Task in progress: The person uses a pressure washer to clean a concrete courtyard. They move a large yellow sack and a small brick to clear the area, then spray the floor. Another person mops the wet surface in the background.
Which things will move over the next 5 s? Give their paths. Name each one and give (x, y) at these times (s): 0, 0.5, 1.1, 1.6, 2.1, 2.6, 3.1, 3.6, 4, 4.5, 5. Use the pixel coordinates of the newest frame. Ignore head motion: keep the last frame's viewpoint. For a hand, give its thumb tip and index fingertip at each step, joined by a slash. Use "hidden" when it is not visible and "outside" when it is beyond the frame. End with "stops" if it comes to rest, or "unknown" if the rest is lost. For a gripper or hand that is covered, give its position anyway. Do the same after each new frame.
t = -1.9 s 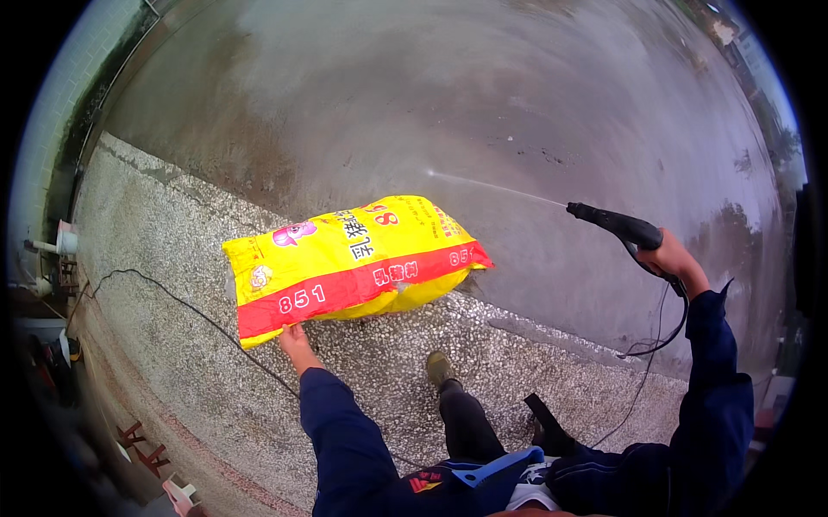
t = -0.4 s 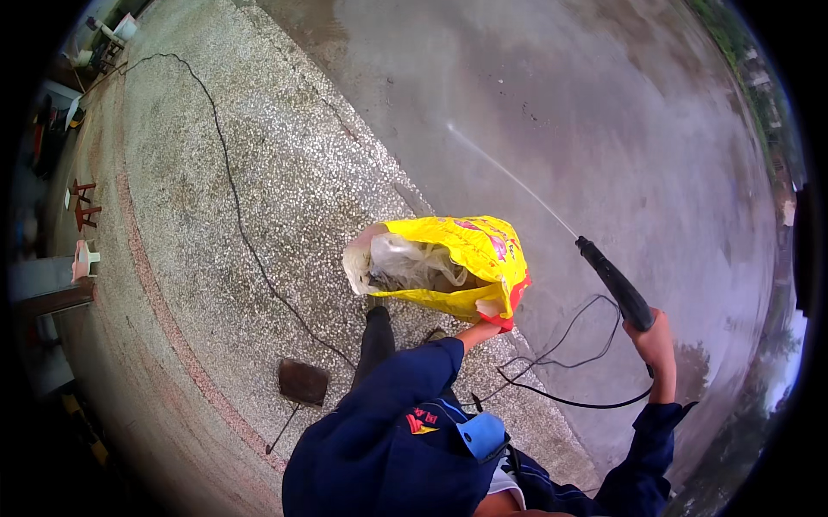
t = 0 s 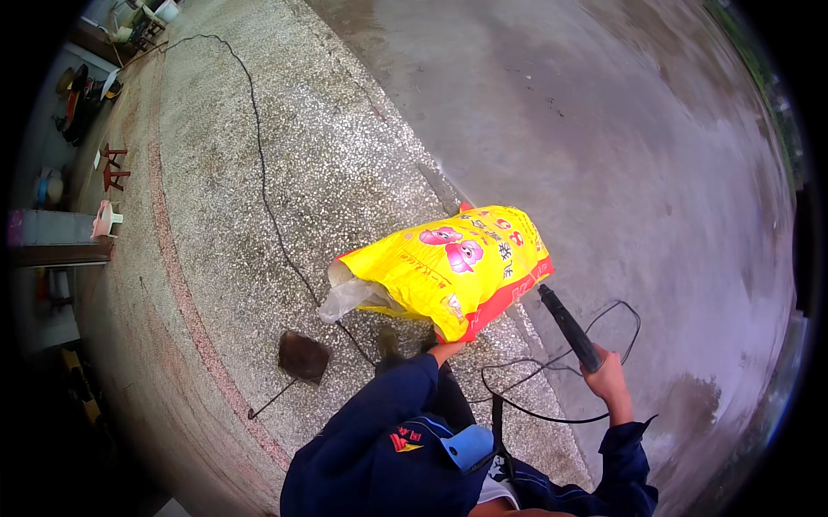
black pressure washer spray gun: (572, 331) (511, 343) (460, 345) (435, 338) (310, 380) (244, 387) (251, 440) (269, 426) (243, 396) (282, 410) (292, 419)
left hand: (460, 329)/(464, 325) (390, 317)/(391, 311) (367, 339)/(370, 340) (320, 446)/(321, 448) (266, 443)/(266, 445) (223, 429)/(217, 424) (196, 307)/(197, 293) (214, 372)/(214, 370) (226, 421)/(222, 417) (228, 416)/(223, 411) (238, 423)/(231, 413)
right hand: (585, 365)/(588, 354) (525, 379)/(532, 372) (476, 382)/(481, 370) (455, 373)/(459, 364) (334, 406)/(335, 401) (267, 410)/(267, 405) (278, 470)/(278, 468) (291, 455)/(293, 451) (271, 426)/(271, 422) (304, 441)/(307, 435) (313, 447)/(317, 440)

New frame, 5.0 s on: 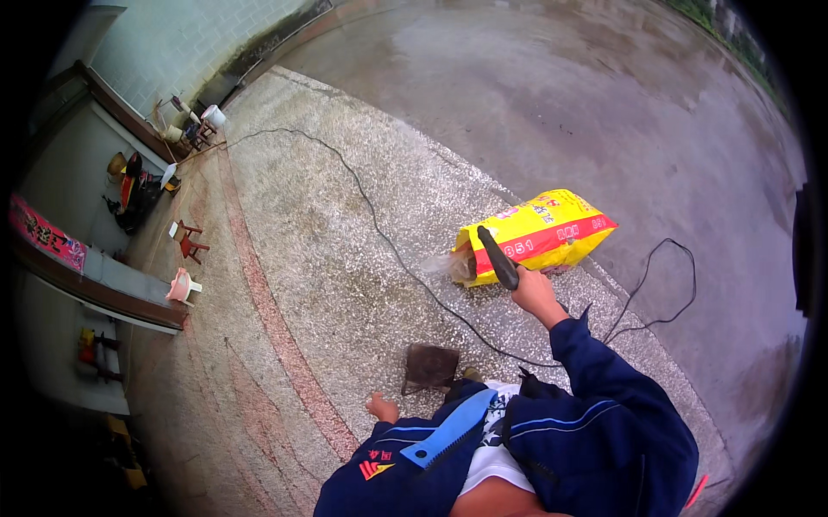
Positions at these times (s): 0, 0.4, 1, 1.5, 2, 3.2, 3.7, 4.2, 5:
black pressure washer spray gun: (499, 260) (515, 261) (585, 282) (612, 303) (638, 299) (766, 278) (745, 262) (723, 241) (726, 257)
black pressure washer hose: (492, 345) (492, 345) (492, 345) (492, 345) (665, 322) (595, 358) (574, 312) (693, 174) (670, 285)
left hand: (388, 401)/(379, 392) (399, 398)/(395, 391) (418, 386)/(416, 384) (468, 369)/(464, 368) (668, 366)/(673, 330) (467, 311)/(452, 322) (325, 54)/(299, 81) unknown
right hand: (518, 287)/(519, 279) (535, 288)/(535, 280) (598, 306)/(596, 301) (625, 327)/(623, 322) (649, 332)/(646, 328) (763, 292)/(766, 297) (744, 272)/(747, 274) (725, 255)/(729, 258) (726, 271)/(728, 272)

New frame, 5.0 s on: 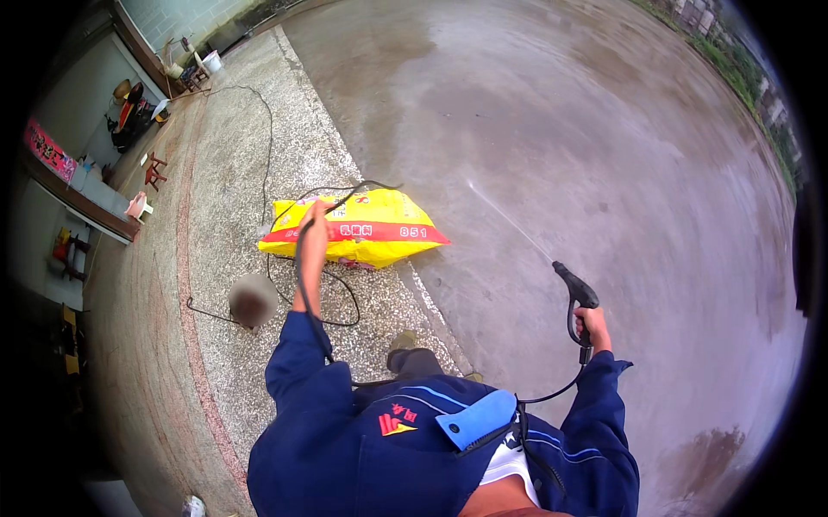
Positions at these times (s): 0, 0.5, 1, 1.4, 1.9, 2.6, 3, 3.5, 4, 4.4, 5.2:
black pressure washer spray gun: (577, 290) (578, 290) (546, 246) (513, 236) (477, 230) (455, 226) (445, 215) (434, 206) (448, 203) (449, 205) (453, 212)
black pressure washer hose: (300, 252) (266, 252) (285, 254) (280, 238) (261, 227) (246, 256) (250, 256) (259, 263) (264, 265) (276, 270) (306, 256)
left hand: (318, 204)/(331, 207) (269, 232)/(282, 209) (290, 223)/(296, 213) (278, 209)/(296, 204) (263, 218)/(273, 206) (253, 249)/(257, 234) (254, 250)/(256, 233) (259, 261)/(261, 244) (262, 266)/(264, 249) (270, 271)/(272, 254) (284, 277)/(292, 259)
right hand: (573, 311)/(577, 314) (577, 316)/(579, 323) (549, 273)/(553, 273) (519, 263)/(521, 260) (487, 255)/(489, 252) (466, 253)/(468, 247) (457, 244)/(457, 239) (448, 235)/(446, 223) (456, 229)/(457, 225) (461, 231)/(464, 228) (469, 231)/(476, 230)

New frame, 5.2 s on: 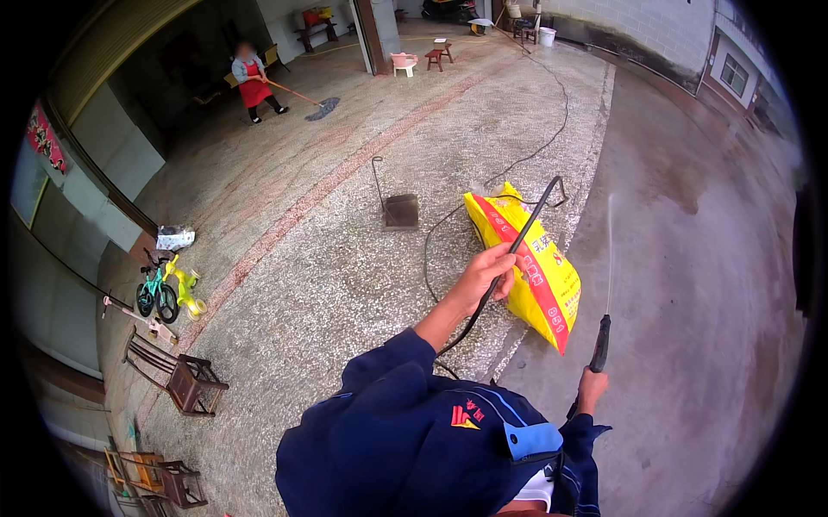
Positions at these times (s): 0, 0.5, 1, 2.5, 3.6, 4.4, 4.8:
black pressure washer spray gun: (600, 345) (609, 359) (612, 363) (583, 390) (591, 395) (585, 403) (588, 388)
black pressure washer hose: (512, 252) (512, 252) (516, 248) (512, 260) (538, 293) (559, 303) (555, 303)
left hand: (511, 256)/(525, 252) (508, 255)/(519, 249) (511, 251)/(523, 247) (510, 265)/(521, 261) (533, 299)/(544, 295) (556, 309)/(564, 307) (551, 305)/(560, 304)
right hand: (592, 367)/(594, 372) (592, 378)/(592, 384) (591, 383)/(595, 383) (565, 408)/(568, 409) (570, 414)/(572, 415) (568, 422)/(569, 423) (571, 410)/(574, 408)

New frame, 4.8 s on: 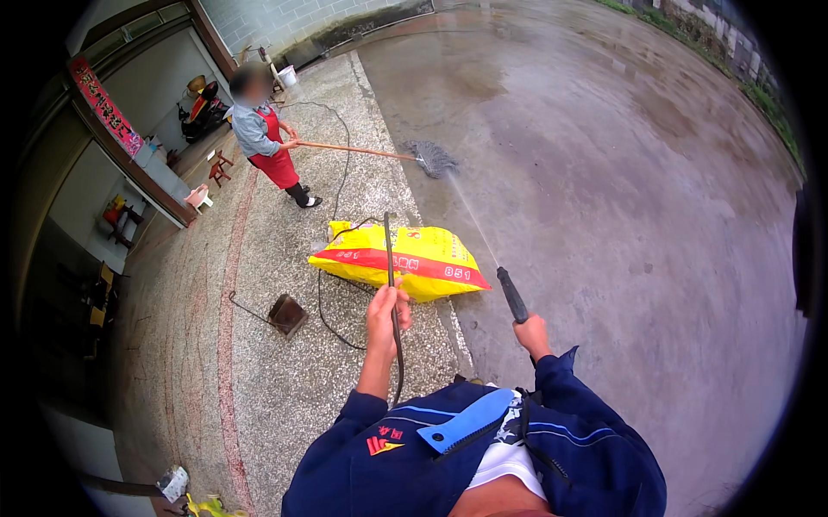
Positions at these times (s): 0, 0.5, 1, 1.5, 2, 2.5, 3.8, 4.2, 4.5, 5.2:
black pressure washer spray gun: (512, 296) (503, 284) (498, 276) (498, 272) (501, 273) (505, 278) (504, 284) stops
black pressure washer hose: (392, 284) (382, 288) (380, 289) (378, 289) (380, 289) (378, 287) (384, 284) (380, 283) (370, 291) (378, 285)
left hand: (390, 289)/(399, 281) (378, 295)/(389, 287) (380, 295)/(388, 287) (379, 297)/(385, 287) (383, 295)/(386, 285) (382, 294)/(385, 283) (384, 290)/(391, 281) (383, 288)/(391, 280) (370, 294)/(377, 284) (378, 289)/(385, 282)
right hand: (518, 322)/(520, 318) (512, 311)/(513, 308) (509, 302)/(511, 299) (507, 298)/(509, 295) (511, 301)/(513, 298) (514, 306)/(517, 303) (514, 311)/(517, 308) (512, 304)/(515, 301) stops

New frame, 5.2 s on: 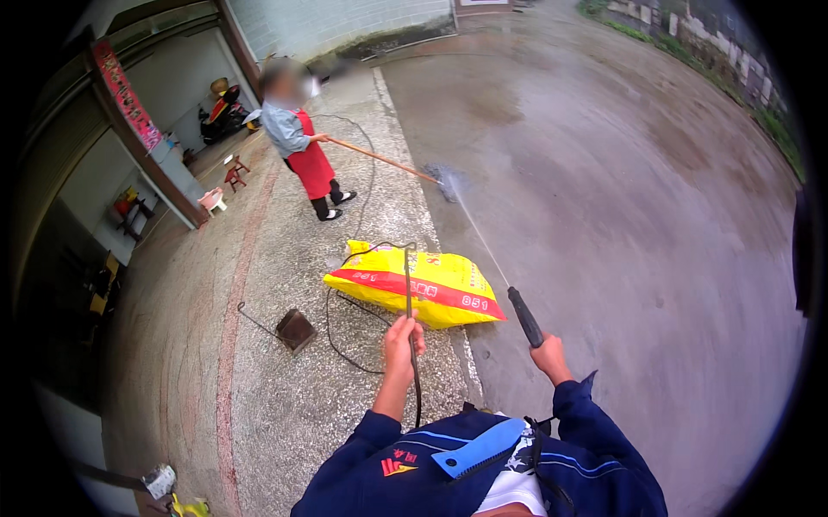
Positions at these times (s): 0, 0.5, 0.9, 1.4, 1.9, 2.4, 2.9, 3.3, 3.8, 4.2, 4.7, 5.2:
black pressure washer spray gun: (525, 318) (533, 318) (542, 321) (526, 320) (523, 314) (529, 321) (531, 319) (529, 320) (533, 323) (555, 326) (542, 316) (548, 320)
right hand: (536, 345)/(538, 339) (541, 344)/(543, 342) (539, 344)/(546, 343) (534, 345)/(539, 344) (532, 339)/(537, 337) (536, 346)/(543, 342) (539, 342)/(542, 341) (538, 344)/(543, 342) (542, 347)/(547, 344) (557, 350)/(565, 353) (546, 341)/(556, 342) (550, 346)/(556, 346)

